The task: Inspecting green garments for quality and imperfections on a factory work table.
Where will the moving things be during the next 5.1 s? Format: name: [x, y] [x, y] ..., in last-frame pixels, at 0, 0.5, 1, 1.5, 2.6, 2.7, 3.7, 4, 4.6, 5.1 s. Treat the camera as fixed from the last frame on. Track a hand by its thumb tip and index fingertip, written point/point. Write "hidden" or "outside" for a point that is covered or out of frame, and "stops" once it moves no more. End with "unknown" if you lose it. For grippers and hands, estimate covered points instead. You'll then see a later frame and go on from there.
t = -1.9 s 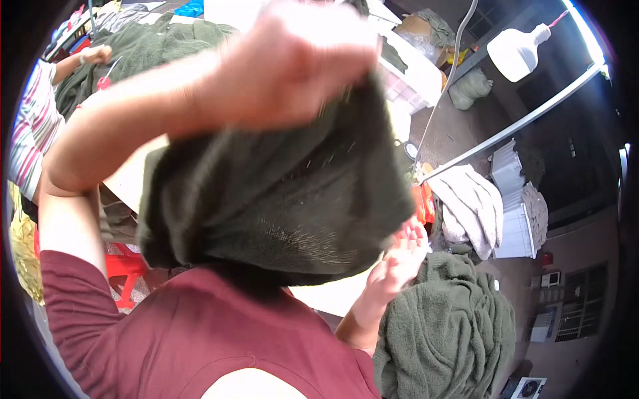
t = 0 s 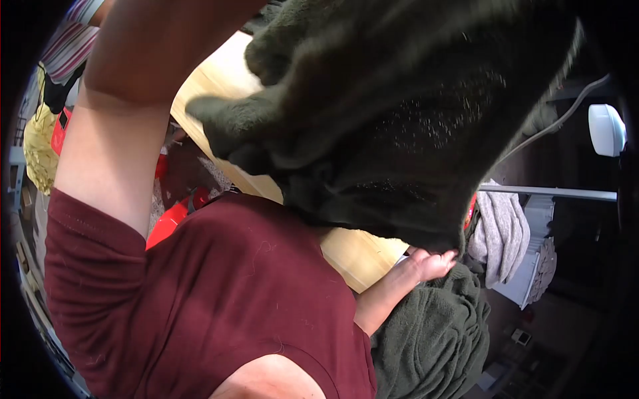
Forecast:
dark green knit cardigan: [389, 125] [324, 119] [318, 116] [320, 112] [318, 109] [318, 109] [320, 107] [318, 110] stops
left hand: outside [311, 148]/[317, 140] [318, 181]/[321, 174] [329, 182]/[331, 181] [309, 173]/[319, 172] [307, 172]/[319, 171] [307, 166]/[323, 165] [323, 153]/[327, 151] [325, 176]/[327, 175] [327, 178]/[323, 179]
right hand: [457, 249]/[460, 242] [349, 236]/[354, 225] [327, 190]/[332, 184] [332, 207]/[330, 197] [324, 186]/[324, 181] [324, 184]/[325, 179] [332, 168]/[332, 162] [370, 172]/[370, 165] [345, 172]/[345, 171] [337, 171]/[336, 173]

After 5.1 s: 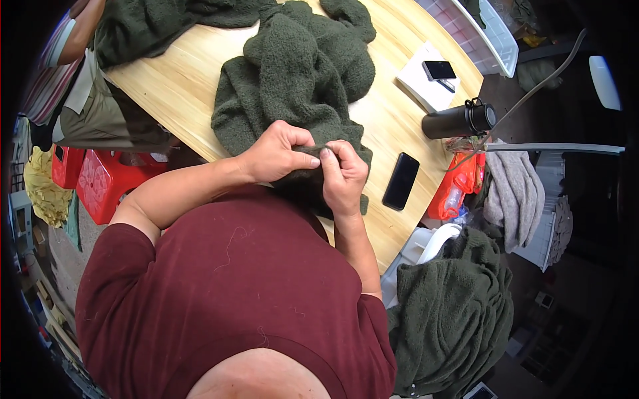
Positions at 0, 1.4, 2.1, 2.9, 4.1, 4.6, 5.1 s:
dark green knit cardigan: [295, 92] [296, 97] [285, 81] [282, 71] [277, 82] [285, 87] [281, 80]
left hand: [314, 158]/[310, 160] [319, 176]/[319, 179] [312, 167]/[317, 160] [317, 162]/[322, 158] [318, 151]/[325, 147] [315, 159]/[318, 155] [322, 165]/[319, 162]
right hand: [324, 149]/[323, 151] [330, 190]/[327, 181] [328, 173]/[325, 164] [331, 171]/[325, 165] [343, 156]/[339, 152] [325, 167]/[328, 152] [329, 166]/[328, 168]

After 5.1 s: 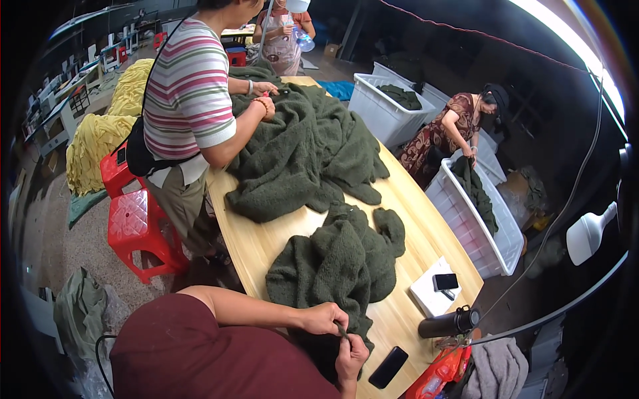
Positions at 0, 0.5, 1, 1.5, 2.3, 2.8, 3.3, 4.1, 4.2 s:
dark green knit cardigan: [336, 267] [336, 268] [336, 278] [356, 289] [348, 282] stops
left hand: [340, 335]/[339, 333] [334, 336]/[336, 333] [343, 307]/[340, 308] [351, 325]/[350, 326] [342, 329]/[344, 328] [334, 328]/[340, 327] [329, 330]/[335, 328] [333, 324]/[339, 324] [333, 323]/[339, 321]
right hand: [346, 338]/[344, 339] [341, 338]/[340, 337] [346, 347]/[361, 338] [356, 359]/[364, 354] [348, 339]/[351, 332] [341, 339]/[344, 333] [336, 341]/[335, 333] [343, 333]/[348, 326] [349, 335]/[354, 328]

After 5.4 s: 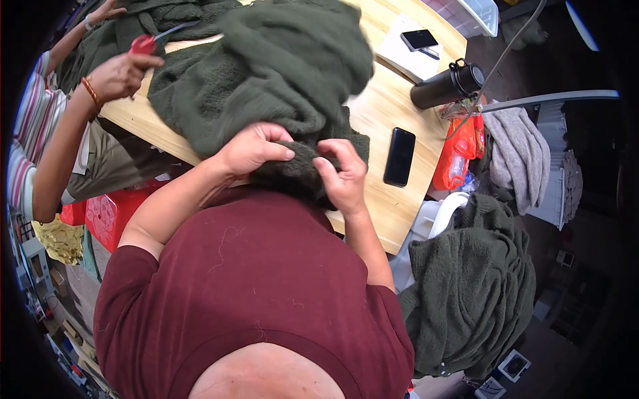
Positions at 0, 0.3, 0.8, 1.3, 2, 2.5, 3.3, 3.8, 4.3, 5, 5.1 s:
dark green knit cardigan: [300, 168] [312, 169] [331, 163] [304, 169] [301, 170] [301, 173] [311, 160] [313, 137] [529, 289] [488, 356] [480, 361]
left hand: [293, 151]/[295, 150] [291, 137]/[290, 137] [320, 154]/[318, 157] [307, 155]/[310, 153] [297, 152]/[303, 145] [293, 154]/[302, 150] [303, 168]/[307, 157] [301, 98]/[310, 80] outside [500, 396]/outside [493, 394]/[499, 398]
right hand: [319, 160]/[321, 149] [342, 177]/[339, 163] [334, 182]/[328, 173] [324, 163]/[318, 152] [318, 163]/[308, 146] [317, 167]/[313, 155] [325, 151]/[329, 141] [319, 185]/[320, 170] [304, 207]/[310, 202] [351, 254]/[354, 253] [351, 253]/[354, 252]

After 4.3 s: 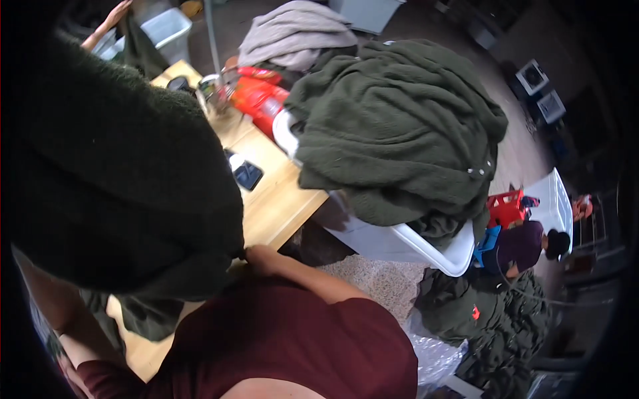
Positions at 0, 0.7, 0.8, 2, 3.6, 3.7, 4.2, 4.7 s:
dark green knit cardigan: [125, 180] [471, 116] [474, 129] [299, 167] stops
dark green knit cardigan: [150, 314] [150, 314] [150, 314] [90, 276] [141, 270] [147, 272] [156, 273] [176, 262]
left hand: [417, 232]/[442, 185] [536, 106]/[545, 96] [530, 115]/[542, 106] [161, 301]/[155, 290] [196, 280]/[176, 238] [187, 291]/[187, 262] [195, 302]/[189, 293] [130, 252]/[123, 255]
right hand: [245, 268]/[246, 261] [316, 239]/[318, 235] [315, 238]/[316, 234] [204, 294]/[186, 279] [213, 264]/[206, 252] [207, 227]/[207, 219] [259, 141]/[256, 148] [244, 180]/[246, 177]

